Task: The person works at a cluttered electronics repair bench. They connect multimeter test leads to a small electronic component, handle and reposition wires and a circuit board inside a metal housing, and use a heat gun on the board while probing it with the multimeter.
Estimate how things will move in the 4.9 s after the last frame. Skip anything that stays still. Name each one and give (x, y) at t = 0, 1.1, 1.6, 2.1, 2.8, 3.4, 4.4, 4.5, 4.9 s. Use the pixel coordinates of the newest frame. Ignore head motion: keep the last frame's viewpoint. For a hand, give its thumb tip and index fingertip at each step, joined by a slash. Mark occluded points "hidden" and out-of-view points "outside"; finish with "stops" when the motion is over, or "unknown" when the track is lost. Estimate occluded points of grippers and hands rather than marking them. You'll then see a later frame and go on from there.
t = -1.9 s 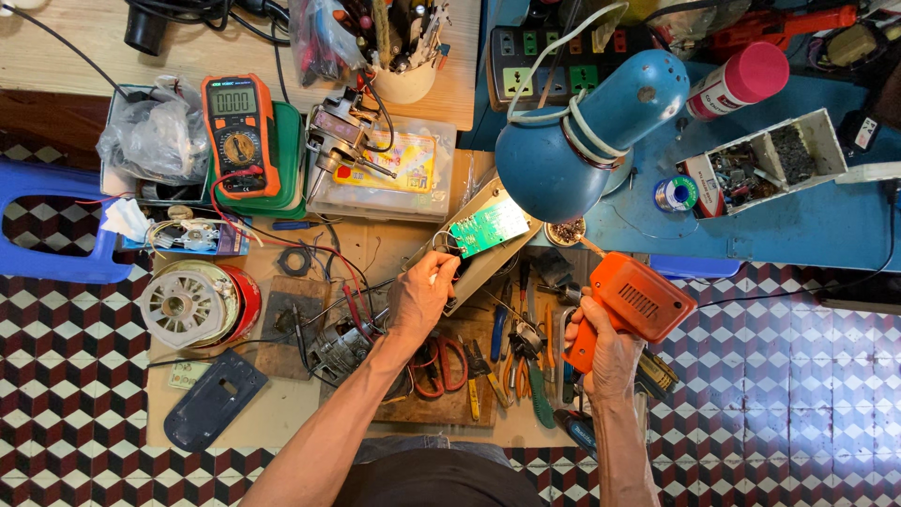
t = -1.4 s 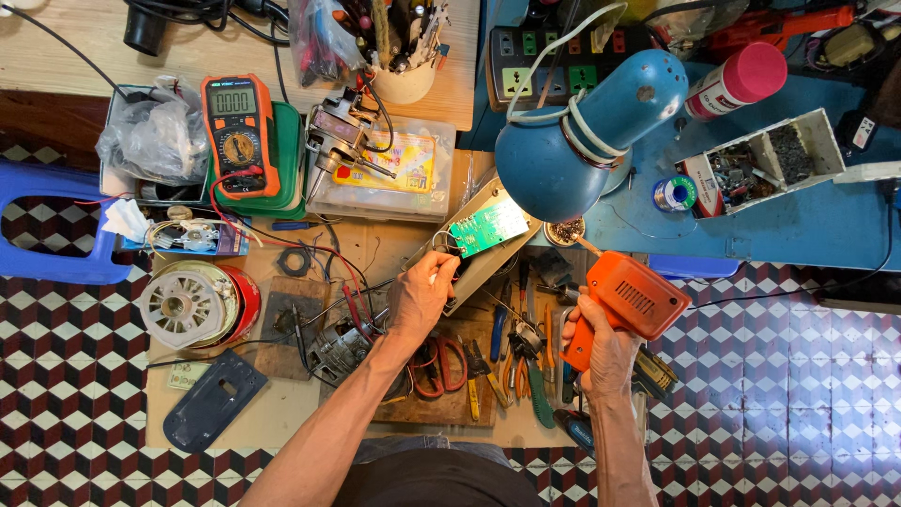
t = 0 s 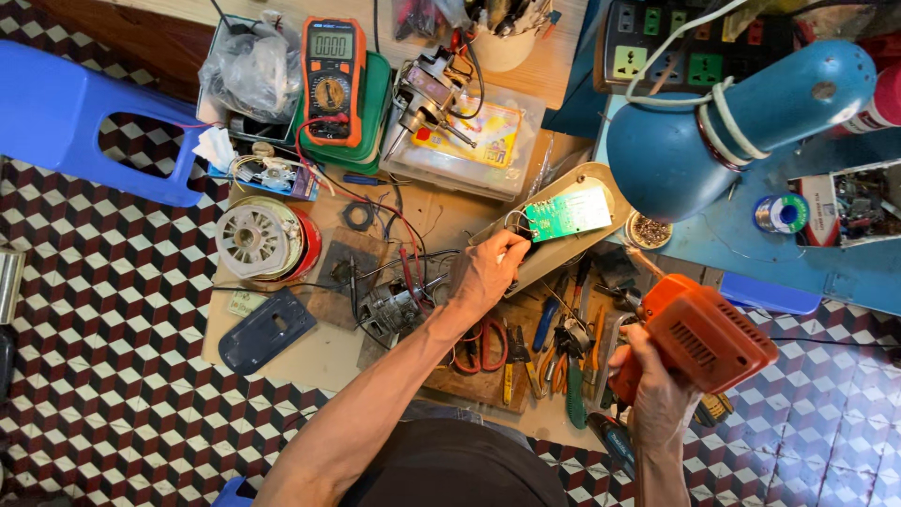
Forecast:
orange soldering gun: (695, 335) (617, 307) stops
right hand: (633, 333)/(643, 324) (568, 329)/(585, 316) (566, 327)/(581, 315) (567, 328)/(589, 311) stops

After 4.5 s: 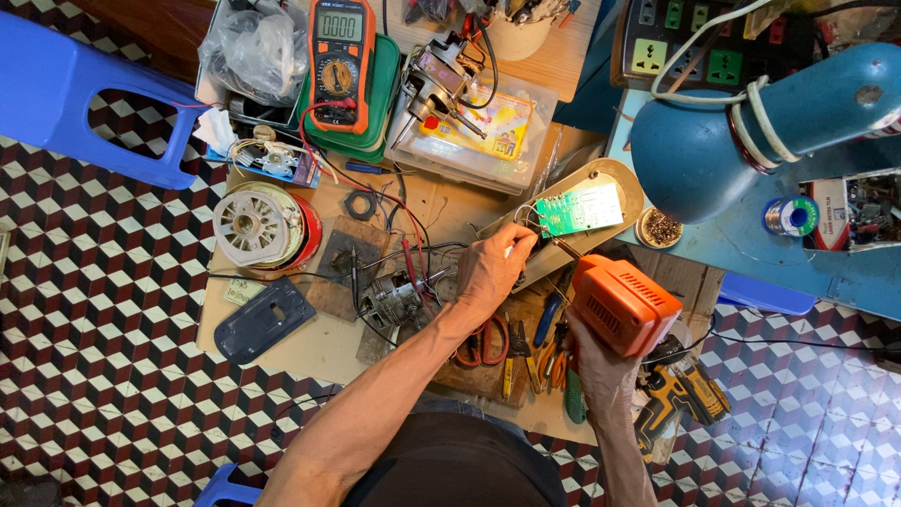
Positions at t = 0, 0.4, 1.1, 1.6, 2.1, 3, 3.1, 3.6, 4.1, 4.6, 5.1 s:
orange soldering gun: (622, 306) (628, 305) (635, 308) (635, 309) (632, 310) (633, 313) (632, 314) (632, 314) (634, 314) (827, 406) outside
left hand: (532, 238)/(532, 242) (532, 238)/(532, 240) (534, 237)/(534, 240) (534, 237)/(534, 240) (533, 239)/(534, 241) (533, 236)/(533, 239) (533, 237)/(533, 240) (533, 238)/(533, 240) (532, 239)/(532, 240) (526, 253)/(519, 240) (476, 228)/(478, 222)
right hand: (570, 323)/(593, 304) (574, 321)/(594, 303) (579, 323)/(596, 309) (577, 322)/(595, 304) (576, 324)/(592, 306) (576, 323)/(591, 308) (576, 324)/(590, 309) (577, 325)/(590, 310) (577, 327)/(589, 313) (701, 382)/(743, 385) (836, 294)/(893, 310)

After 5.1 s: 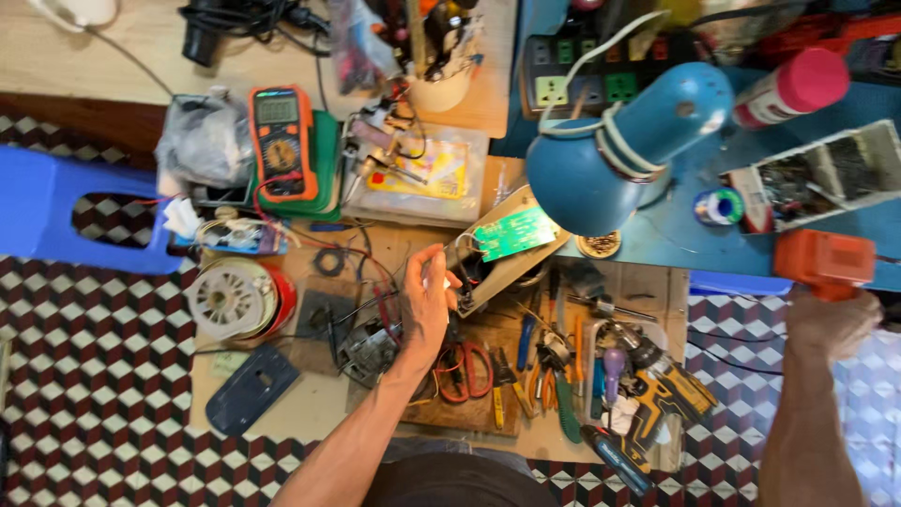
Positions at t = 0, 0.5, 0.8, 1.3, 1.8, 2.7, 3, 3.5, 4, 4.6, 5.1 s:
orange soldering gun: (824, 261) (786, 261) (786, 261) (786, 261) (786, 261) (786, 261) (786, 261) (786, 261) (786, 261) hidden hidden
beige housing with green circuit board: (507, 246) (489, 241) (488, 247) (490, 247) (483, 250) (484, 247) (485, 245) (506, 252) (511, 247) (501, 233) (501, 233)
crumpled white tissue: hidden hidden hidden hidden hidden (421, 308) (430, 301) (446, 283) (459, 285) (439, 300) (499, 341)
left hand: (436, 262)/(440, 255) (440, 266)/(442, 259) (458, 273)/(458, 262) (465, 275)/(466, 258) (460, 277)/(471, 270) (441, 291)/(447, 285) (453, 286)/(452, 274) (465, 274)/(461, 248) (464, 258)/(468, 261) (413, 272)/(445, 268) (495, 348)/(507, 346)
right hand: (799, 268)/(856, 276) (754, 308)/(770, 301) (549, 306)/(554, 295) (531, 302)/(540, 293) (531, 307)/(537, 299) (505, 305)/(502, 298) (499, 296)/(495, 293) (508, 289)/(503, 291) (516, 291)/(514, 287) (483, 343)/(485, 318) (508, 367)/(501, 337)

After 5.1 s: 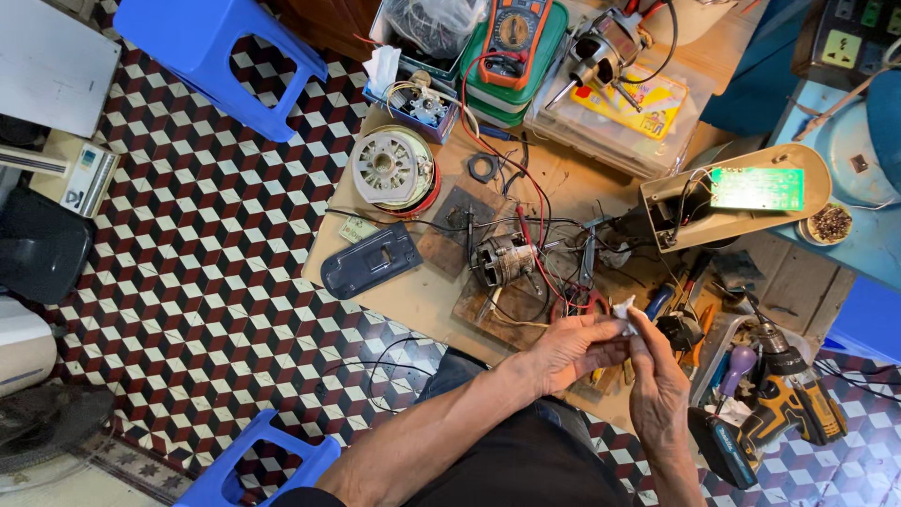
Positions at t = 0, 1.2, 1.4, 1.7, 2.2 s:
crumpled white tissue: (624, 315) (587, 361) (570, 356) (587, 360) (654, 357)
bunch of thin electrical wires: (532, 321) (564, 331) (555, 332) (575, 338) (612, 338)
left hand: (612, 320)/(622, 324) (541, 332)/(543, 320) stops
right hand: (633, 341)/(633, 311) (587, 329)/(569, 330) (568, 316)/(551, 315) (586, 317)/(574, 314) (670, 317)/(648, 314)

